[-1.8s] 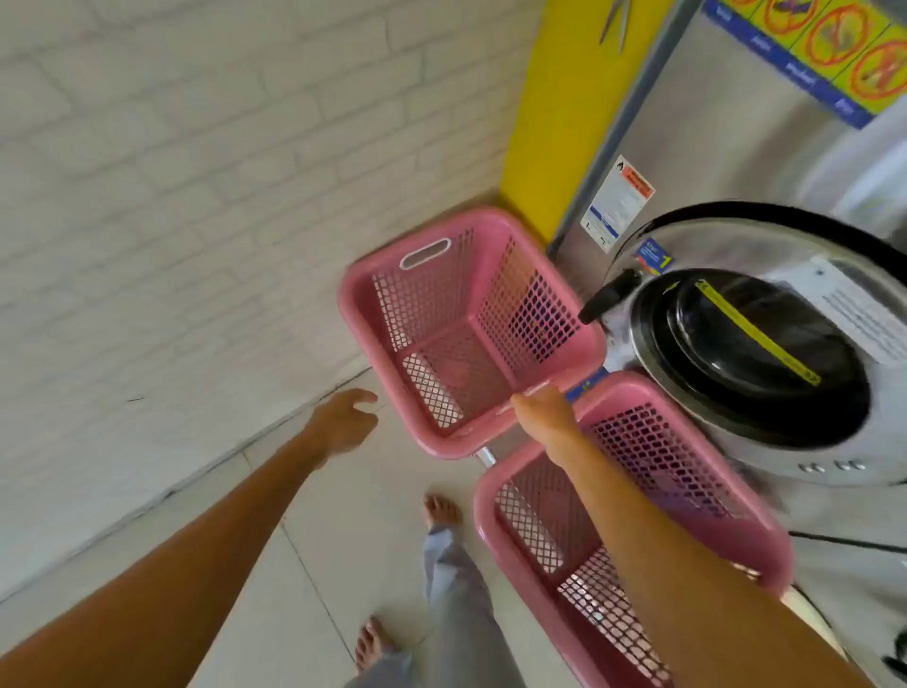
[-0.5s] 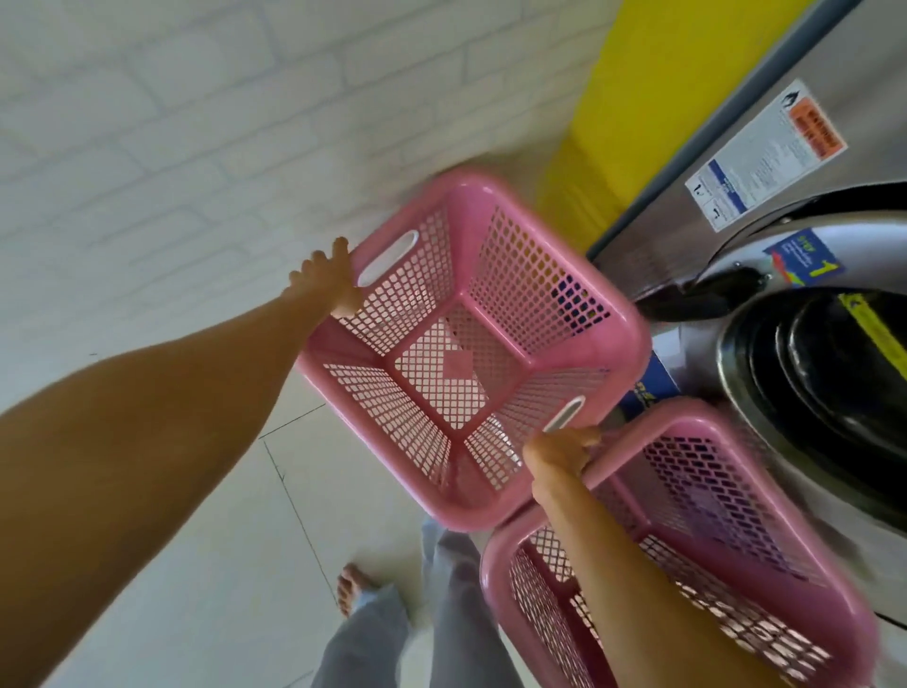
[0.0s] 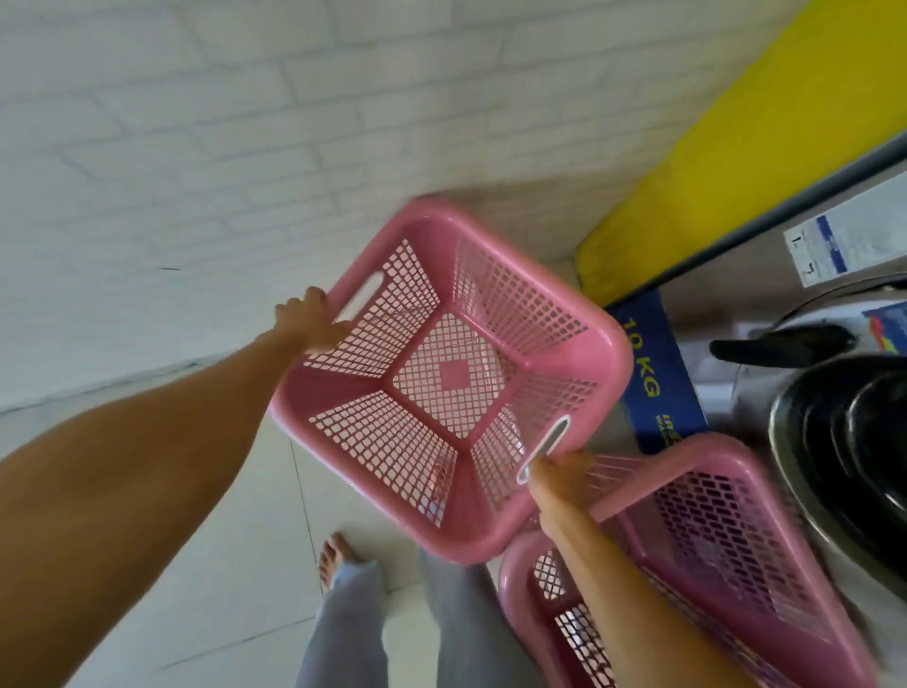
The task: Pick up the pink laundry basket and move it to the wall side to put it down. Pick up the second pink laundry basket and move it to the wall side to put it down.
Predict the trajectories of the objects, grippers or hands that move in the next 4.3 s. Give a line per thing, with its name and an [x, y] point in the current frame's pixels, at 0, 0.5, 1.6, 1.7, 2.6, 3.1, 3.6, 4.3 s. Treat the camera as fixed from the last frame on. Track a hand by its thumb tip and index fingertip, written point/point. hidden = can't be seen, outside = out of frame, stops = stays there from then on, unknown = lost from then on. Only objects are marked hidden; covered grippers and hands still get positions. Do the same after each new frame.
pink laundry basket: [453, 377] [281, 468] outside outside outside outside outside outside
left hand: [353, 318]/[315, 303] [104, 456]/[94, 480] outside outside outside outside outside [258, 621]/[296, 550]
right hand: [541, 463]/[569, 465] [440, 428]/[453, 406] [15, 505]/[36, 471] outside/[24, 467] outside outside outside [343, 614]/[366, 593]

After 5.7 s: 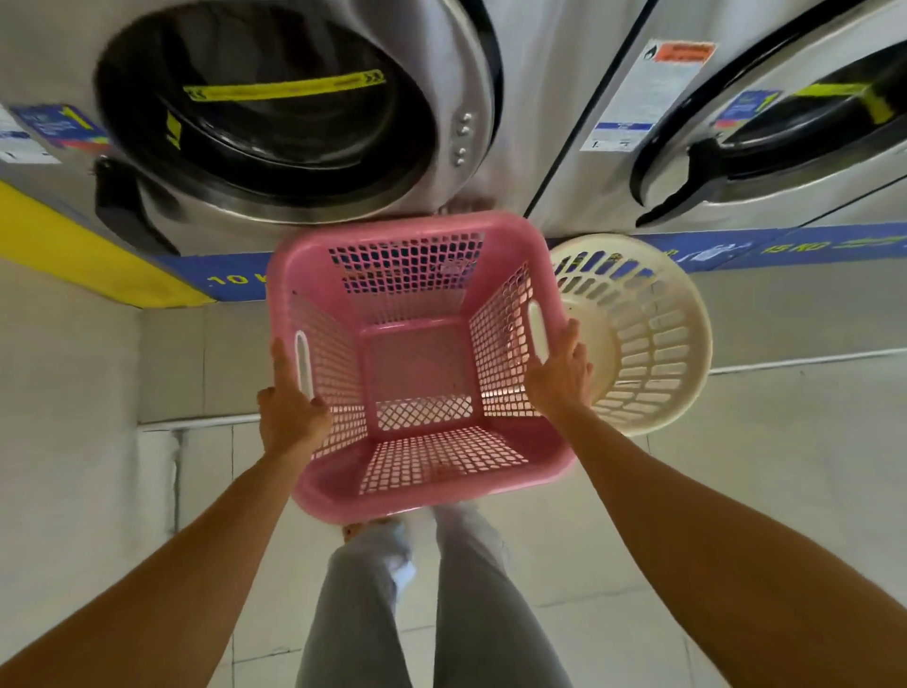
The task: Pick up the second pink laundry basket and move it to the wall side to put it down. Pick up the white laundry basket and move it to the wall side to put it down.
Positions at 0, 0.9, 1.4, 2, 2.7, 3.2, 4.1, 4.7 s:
pink laundry basket: [419, 366] [273, 594] outside outside outside outside outside outside
left hand: [319, 397]/[277, 337] outside outside outside outside outside outside [471, 570]/[439, 514]
right hand: [536, 363]/[570, 322] [357, 450]/[327, 379] outside/[89, 671] outside outside outside outside [595, 520]/[592, 472]

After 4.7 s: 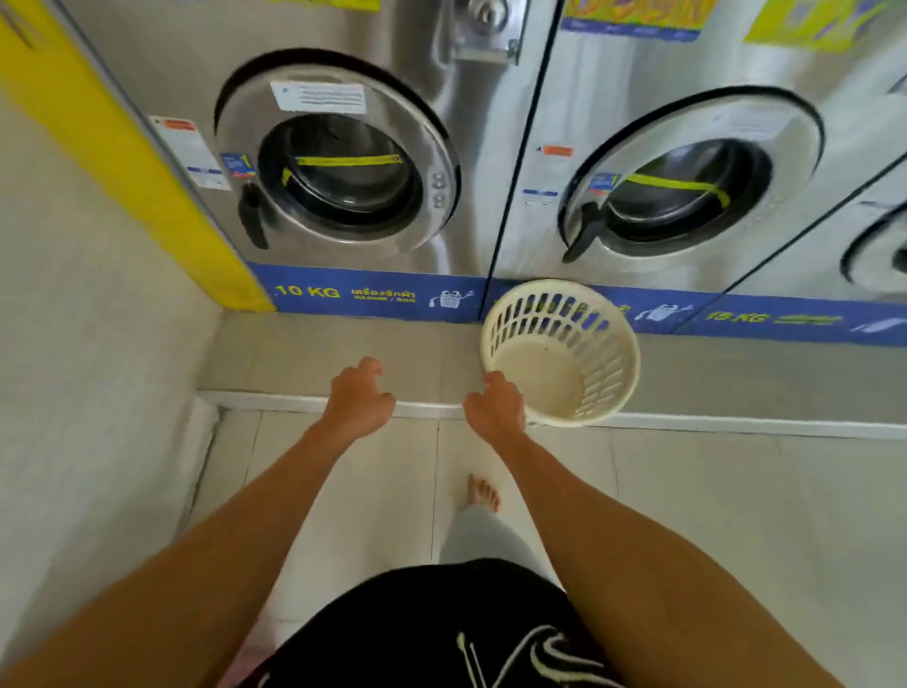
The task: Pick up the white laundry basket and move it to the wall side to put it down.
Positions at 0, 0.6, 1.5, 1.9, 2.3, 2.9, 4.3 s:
round white laundry basket: [558, 355] [548, 358] [501, 388] [416, 401] [324, 419] [250, 506] [239, 553]
left hand: [389, 399]/[380, 377] [502, 337]/[508, 326] [459, 366]/[452, 333] [363, 419]/[338, 385] [243, 512]/[199, 485] outside [224, 642]/[190, 677]
right hand: [477, 398]/[487, 381] [604, 356]/[624, 339] [594, 386]/[620, 354] [521, 355]/[526, 312] [395, 345]/[379, 301] [238, 425]/[207, 391] [237, 488]/[214, 466]

